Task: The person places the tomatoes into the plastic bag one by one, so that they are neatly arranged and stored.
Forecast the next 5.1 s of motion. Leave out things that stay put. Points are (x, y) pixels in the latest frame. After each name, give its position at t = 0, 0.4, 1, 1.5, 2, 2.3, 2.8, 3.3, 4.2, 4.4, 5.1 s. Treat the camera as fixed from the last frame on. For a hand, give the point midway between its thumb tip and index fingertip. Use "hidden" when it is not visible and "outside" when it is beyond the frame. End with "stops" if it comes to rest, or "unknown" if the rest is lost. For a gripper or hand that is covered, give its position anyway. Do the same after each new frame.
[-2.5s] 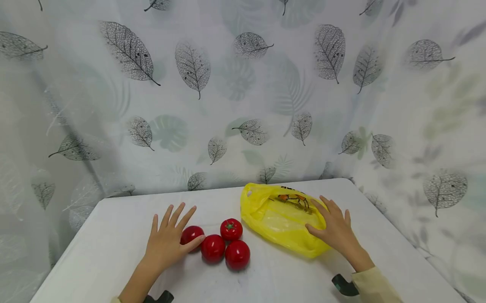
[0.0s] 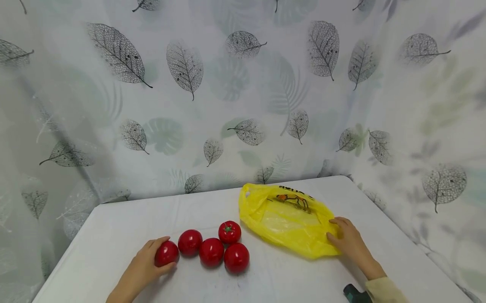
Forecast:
red tomato: (166, 254) (166, 251) (167, 241) (177, 230) (191, 222) (199, 219) (212, 214) (228, 206) (242, 205) (245, 204) (255, 207)
left hand: (174, 254) (172, 250) (173, 240) (182, 229) (197, 220) (205, 217) (218, 214) (234, 206) (249, 205) (251, 205) (261, 208)

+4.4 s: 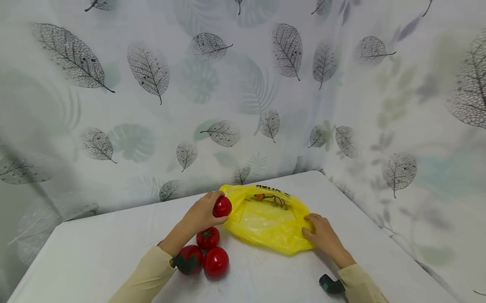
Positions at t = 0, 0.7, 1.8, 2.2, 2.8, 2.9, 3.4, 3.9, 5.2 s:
red tomato: (222, 207) (232, 208) (230, 218) stops
left hand: (228, 207) (238, 209) (237, 219) (236, 218) (235, 219) (233, 219) (223, 224) (220, 231) (221, 235)

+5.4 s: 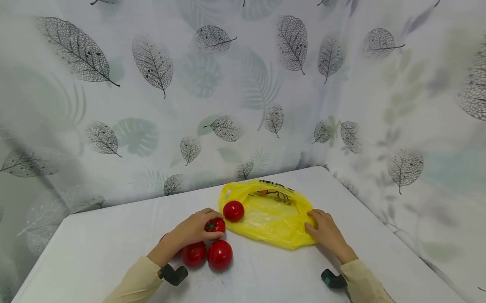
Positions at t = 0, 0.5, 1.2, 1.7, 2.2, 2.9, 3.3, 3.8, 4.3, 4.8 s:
red tomato with green stem: (215, 227) (219, 225) (232, 222) (243, 221) (251, 220) (256, 223) stops
left hand: (225, 228) (229, 225) (243, 224) (253, 223) (261, 222) (266, 225) (267, 227) (266, 226) (268, 222) (263, 223)

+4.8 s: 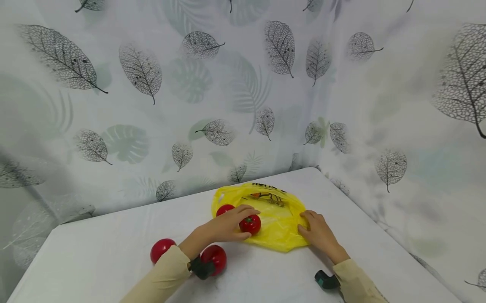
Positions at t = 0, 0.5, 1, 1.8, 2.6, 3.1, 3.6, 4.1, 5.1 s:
red tomato: (163, 252) (163, 252) (163, 252) (163, 252) (164, 252) (165, 251) (164, 249) (163, 243) (183, 223)
left hand: (257, 225) (246, 227) (226, 223) (186, 231) (172, 249) (171, 248) (170, 246) (170, 240) (190, 222)

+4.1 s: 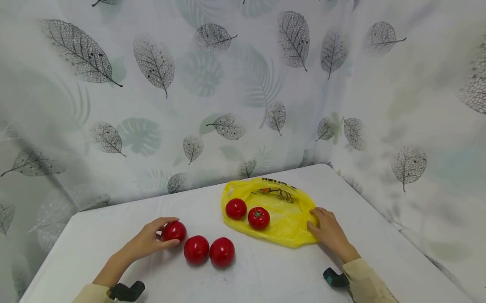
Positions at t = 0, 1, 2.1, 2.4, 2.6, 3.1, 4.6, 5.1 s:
red tomato: (174, 233) (193, 215) (216, 200) (221, 197) (225, 196) (233, 192) (249, 192) (250, 197)
left hand: (180, 231) (200, 215) (221, 202) (226, 199) (230, 197) (239, 193) (256, 192) (258, 197)

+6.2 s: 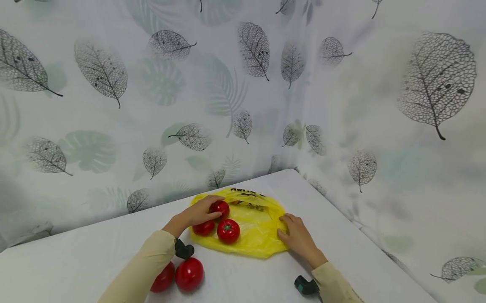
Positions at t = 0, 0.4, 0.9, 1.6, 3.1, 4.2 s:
left hand: (225, 208) (224, 205) (216, 202) (206, 211) (173, 248) (168, 272)

